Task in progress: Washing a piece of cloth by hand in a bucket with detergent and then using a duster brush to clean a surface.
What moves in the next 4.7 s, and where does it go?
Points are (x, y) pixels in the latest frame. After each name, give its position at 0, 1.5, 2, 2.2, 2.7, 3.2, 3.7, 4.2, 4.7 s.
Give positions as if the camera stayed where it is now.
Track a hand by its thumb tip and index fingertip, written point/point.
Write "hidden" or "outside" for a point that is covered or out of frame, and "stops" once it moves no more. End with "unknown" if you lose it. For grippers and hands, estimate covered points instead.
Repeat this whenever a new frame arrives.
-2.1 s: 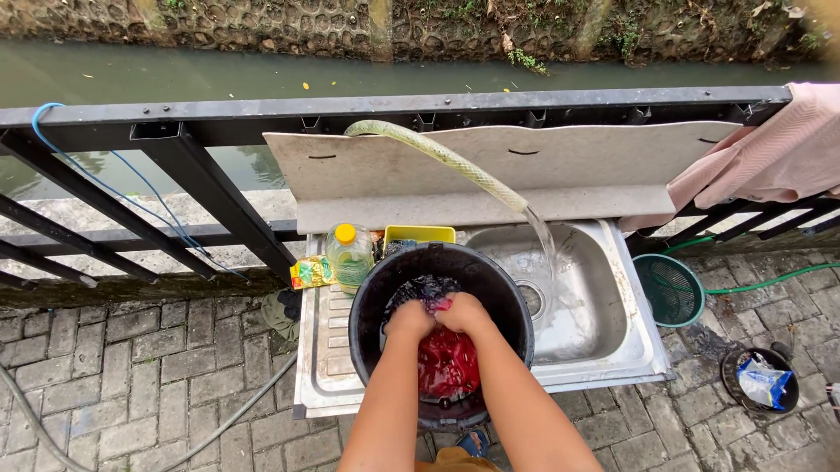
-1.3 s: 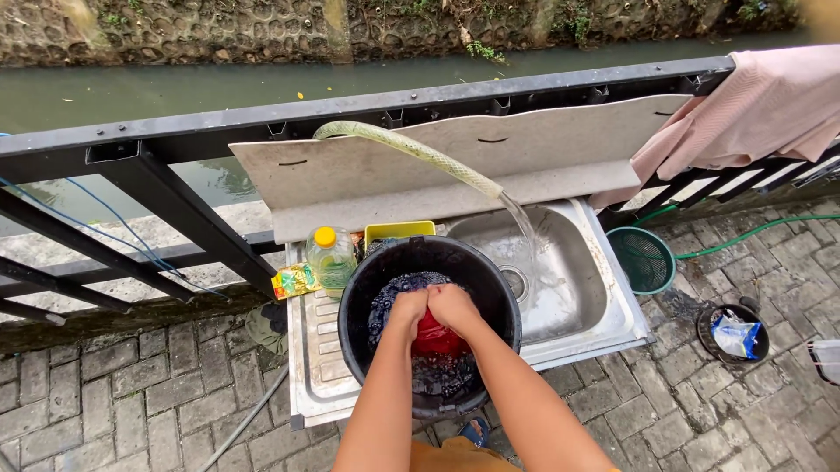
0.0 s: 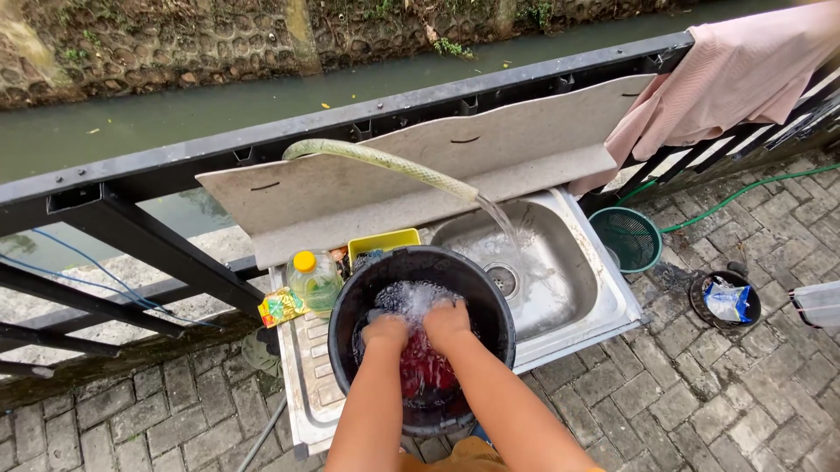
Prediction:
black plastic bucket: (421, 340) (519, 297) (517, 303) (513, 306) (487, 319) (421, 329) stops
red cloth: (423, 361) (521, 285) (527, 291) (527, 294) (517, 305) (467, 324) (443, 333) (444, 337) (428, 299)
left hand: (399, 330)/(400, 323) (489, 250)/(457, 244) (509, 259)/(462, 250) (508, 267)/(464, 251) (457, 275)/(450, 257) (422, 305)/(408, 269) (426, 362)/(445, 318) (439, 285)/(437, 298) (413, 265)/(436, 275)
right hand: (439, 340)/(437, 326) (549, 268)/(557, 257) (546, 274)/(554, 264) (547, 280)/(557, 269) (527, 298)/(539, 294) (478, 326)/(492, 315) (442, 364)/(459, 318) (450, 316)/(438, 308) (415, 292)/(446, 280)

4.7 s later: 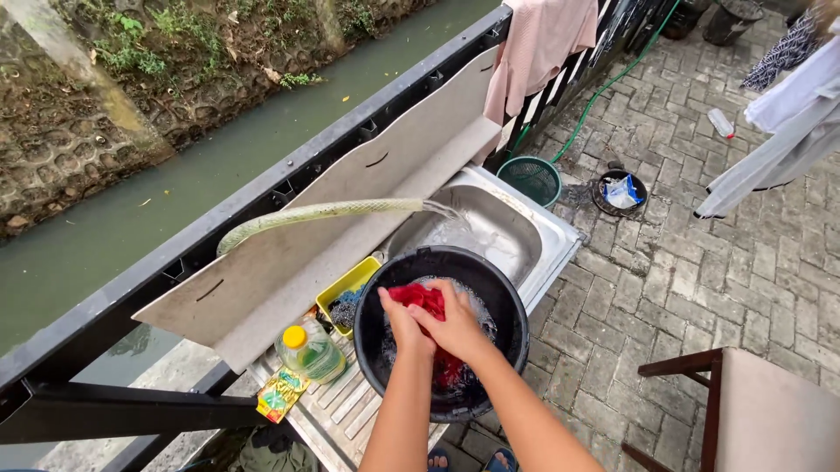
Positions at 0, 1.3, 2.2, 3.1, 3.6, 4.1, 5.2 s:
red cloth: (423, 309) (426, 337) (431, 308) (441, 314) (429, 320) (441, 291) (432, 307)
left hand: (391, 287)/(416, 286) (445, 334)/(433, 319) (404, 292)/(430, 296) (426, 287)/(434, 289) (423, 290)/(428, 306) (423, 293)/(437, 281) (466, 321)/(453, 314)
right hand: (413, 309)/(432, 284) (449, 351)/(409, 313) (413, 312)/(415, 300) (434, 277)/(439, 288) (455, 363)/(442, 347) (439, 263)/(436, 266) (417, 266)/(424, 293)

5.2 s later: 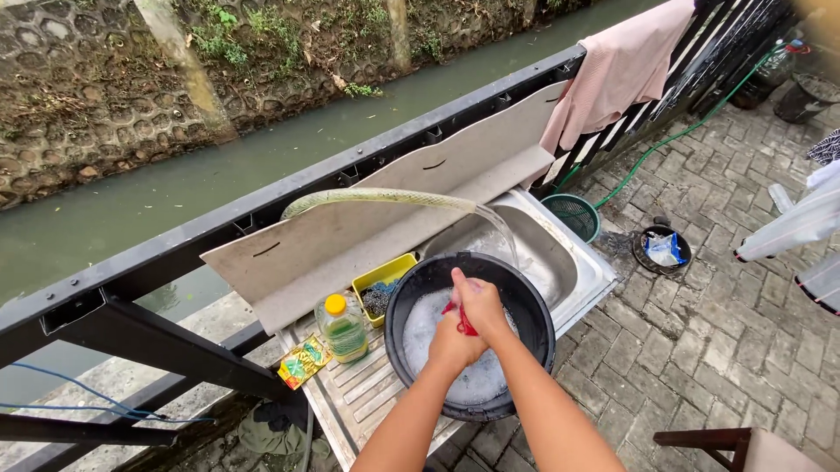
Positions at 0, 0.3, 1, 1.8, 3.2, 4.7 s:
black plastic bucket: (469, 336) (469, 336) (469, 336) (470, 335) (499, 294) (457, 352)
red cloth: (461, 316) (461, 324) (470, 353) (467, 342) stops
left hand: (494, 333)/(481, 325) (488, 337)/(478, 330) (461, 323)/(448, 305) (410, 297)/(413, 268) (435, 265)/(434, 240) (376, 327)/(381, 285)
right hand: (456, 272)/(457, 299) (461, 287)/(463, 305) (467, 307)/(474, 290) (524, 291)/(517, 271) (542, 262)/(532, 244) (498, 294)/(493, 273)

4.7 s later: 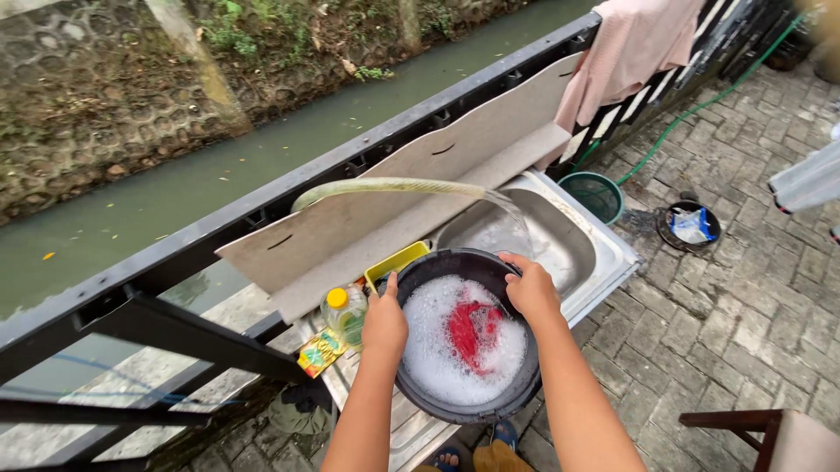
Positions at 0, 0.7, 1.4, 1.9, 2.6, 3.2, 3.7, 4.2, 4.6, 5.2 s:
black plastic bucket: (466, 336) (469, 355) outside outside outside outside outside outside outside hidden
left hand: (388, 313)/(391, 271) (394, 348)/(395, 331) outside outside outside outside outside outside outside unknown
right hand: (509, 277)/(503, 256) (519, 292)/(531, 281) (217, 435)/(234, 418) outside outside outside outside outside outside unknown

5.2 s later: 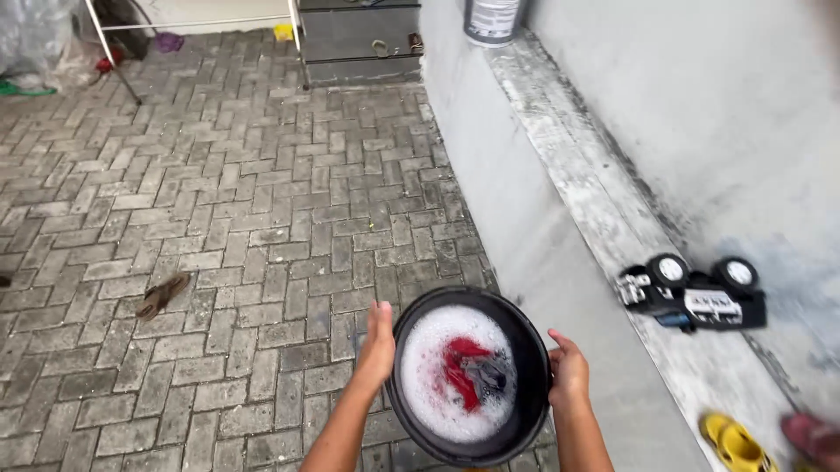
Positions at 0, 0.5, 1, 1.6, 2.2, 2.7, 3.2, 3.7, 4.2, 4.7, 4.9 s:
black plastic bucket: (467, 376) (419, 191) (395, 90) (401, 15) outside outside (431, 8) (447, 39) (518, 57) (529, 60) (525, 25)
left hand: (383, 306)/(373, 302) (356, 170)/(354, 171) (350, 62)/(345, 68) (365, 1)/(363, 9) outside outside outside (454, 21)/(456, 31) (526, 42)/(528, 45) (540, 35)/(541, 38) (520, 21)/(529, 19)
right hand: (561, 339)/(549, 332) (463, 144)/(467, 149) (439, 58)/(435, 63) outside outside outside (453, 11)/(452, 14) (479, 40)/(476, 44) (550, 57)/(550, 61) (551, 69)/(555, 78) (549, 24)/(563, 24)

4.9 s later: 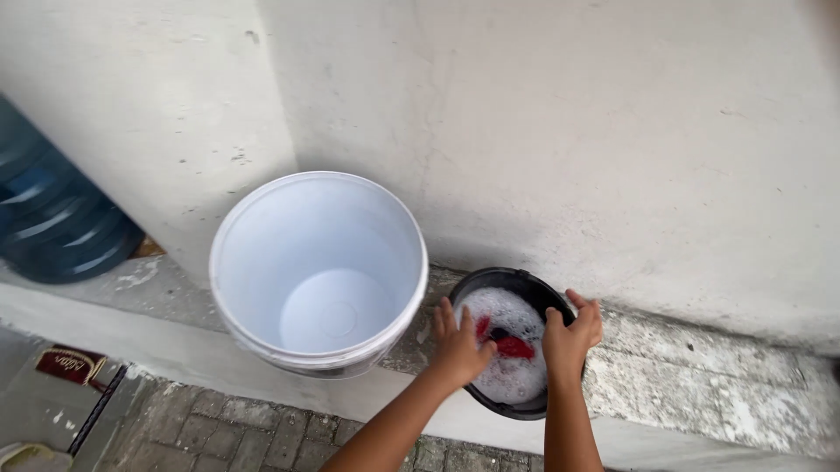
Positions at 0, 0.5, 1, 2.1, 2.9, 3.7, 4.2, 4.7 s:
left hand: (494, 345)/(464, 306) outside outside unknown
right hand: (550, 313)/(567, 297) (44, 269)/(33, 248) outside unknown

